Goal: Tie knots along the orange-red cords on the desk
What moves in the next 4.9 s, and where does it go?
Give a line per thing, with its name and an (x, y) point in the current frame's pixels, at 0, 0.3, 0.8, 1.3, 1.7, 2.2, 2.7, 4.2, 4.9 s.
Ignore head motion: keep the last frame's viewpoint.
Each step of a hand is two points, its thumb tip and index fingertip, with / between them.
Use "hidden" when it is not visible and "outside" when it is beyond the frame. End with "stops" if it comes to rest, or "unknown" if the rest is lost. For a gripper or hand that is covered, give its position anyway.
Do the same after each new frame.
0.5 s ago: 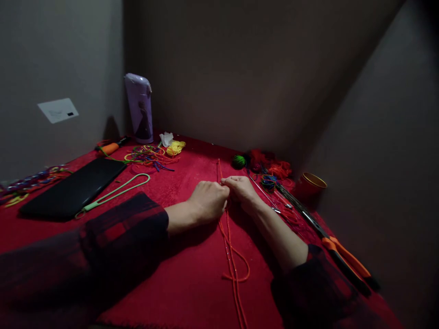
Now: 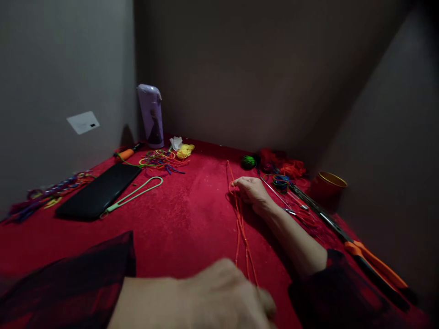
black smartphone with a light green strap: (100, 191) (100, 191) (115, 179) (123, 176) (129, 173) (133, 161) (131, 160) (110, 169) (110, 169)

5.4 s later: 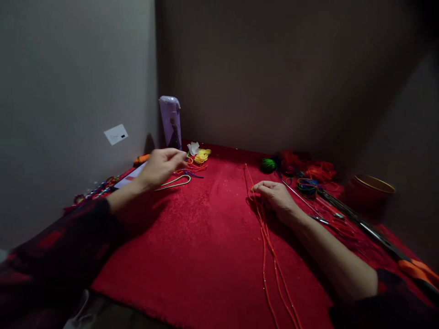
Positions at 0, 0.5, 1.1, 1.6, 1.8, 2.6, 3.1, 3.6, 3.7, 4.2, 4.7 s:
orange-red cords: (264, 228) (263, 229) (248, 223) (227, 224) (229, 222) (222, 221) (221, 221) (223, 220) (223, 220) (237, 214) (236, 215)
left hand: (187, 156)/(188, 162) (243, 184)/(247, 182) (244, 175)/(249, 172) unknown
right hand: (254, 188)/(253, 192) (253, 186)/(255, 191) (254, 187)/(255, 191) (255, 188)/(256, 192) (255, 188)/(256, 192) (257, 187)/(256, 192) (257, 187)/(256, 193) (254, 194)/(251, 198) (254, 194)/(251, 200) (215, 268)/(225, 265) (261, 179)/(253, 180)

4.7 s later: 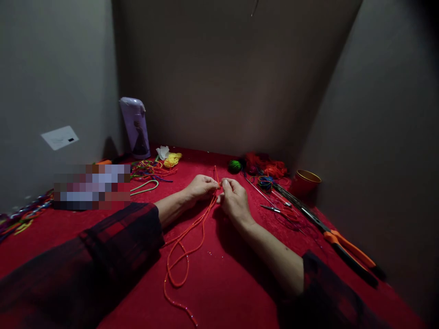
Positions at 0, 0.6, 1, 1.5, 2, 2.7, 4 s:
orange-red cords: (204, 217) (207, 217) (208, 219) (203, 231) (198, 240) (209, 220) (194, 204)
left hand: (221, 186)/(218, 188) (220, 189)/(218, 190) (215, 190)/(218, 193) (220, 194)/(219, 196) (221, 187)/(219, 194) (220, 189)/(220, 192) (179, 166)/(185, 166)
right hand: (224, 180)/(219, 182) (221, 186)/(219, 192) (218, 187)/(221, 194) (219, 188)/(226, 193) (220, 188)/(222, 191) stops

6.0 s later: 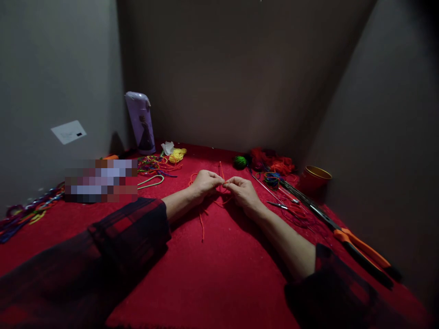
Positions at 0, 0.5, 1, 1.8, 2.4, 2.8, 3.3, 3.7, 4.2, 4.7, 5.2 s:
orange-red cords: (218, 194) (217, 194) (209, 193) (201, 212) (201, 217) (196, 223) (222, 183) (223, 216) (224, 215) (221, 211) (217, 207)
left hand: (225, 181)/(223, 183) (221, 182)/(222, 182) (221, 181)/(219, 181) (223, 179)/(222, 182) (221, 185)/(222, 186) (219, 183)/(221, 185) (238, 211)/(238, 218) outside (218, 183)/(220, 179) (224, 184)/(224, 187) (224, 185)/(223, 187)
right hand: (224, 183)/(225, 187) (224, 182)/(227, 192) (202, 210)/(210, 218) (225, 174)/(220, 184) (224, 182)/(225, 189) (223, 184)/(229, 189) (224, 185)/(230, 189) (224, 186)/(231, 188) (224, 186)/(230, 189) (223, 185)/(230, 188) (224, 186)/(226, 191)

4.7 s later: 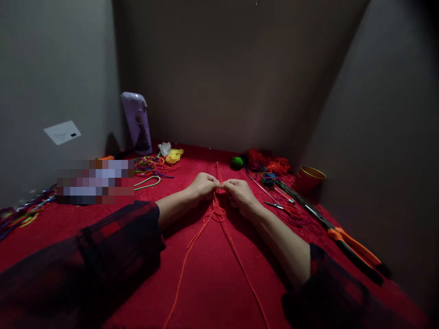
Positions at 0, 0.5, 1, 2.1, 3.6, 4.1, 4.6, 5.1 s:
right hand: (220, 185)/(226, 189) (220, 186)/(223, 192) (224, 185)/(223, 188) (216, 191)/(218, 199) (219, 183)/(218, 188) (233, 175)/(227, 178) (217, 180)/(216, 191) (220, 181)/(223, 191)

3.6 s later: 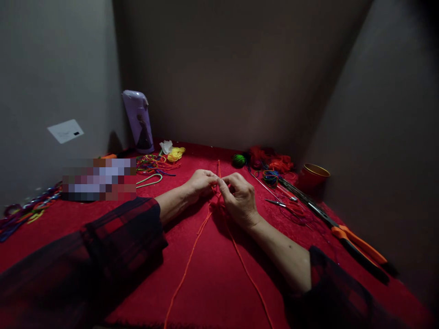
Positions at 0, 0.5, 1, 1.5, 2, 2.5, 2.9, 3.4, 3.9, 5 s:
orange-red cords: (214, 205) (218, 203) (217, 205) (219, 204) (219, 204) (220, 203) (224, 207) (229, 217) (235, 234) (227, 218)
left hand: (218, 180)/(218, 181) (220, 179)/(218, 182) (220, 180)/(219, 183) (220, 184)/(220, 185) (216, 183)/(218, 184) (218, 180)/(219, 182) (222, 194)/(225, 198) (228, 205)/(228, 211) (242, 218)/(237, 222) (210, 181)/(214, 174)
right hand: (220, 181)/(219, 186) (234, 172)/(228, 175) (218, 177)/(217, 188) (221, 179)/(225, 188) (222, 181)/(228, 190) (221, 180)/(228, 190) (222, 182)/(228, 189) (222, 183)/(227, 189) stops

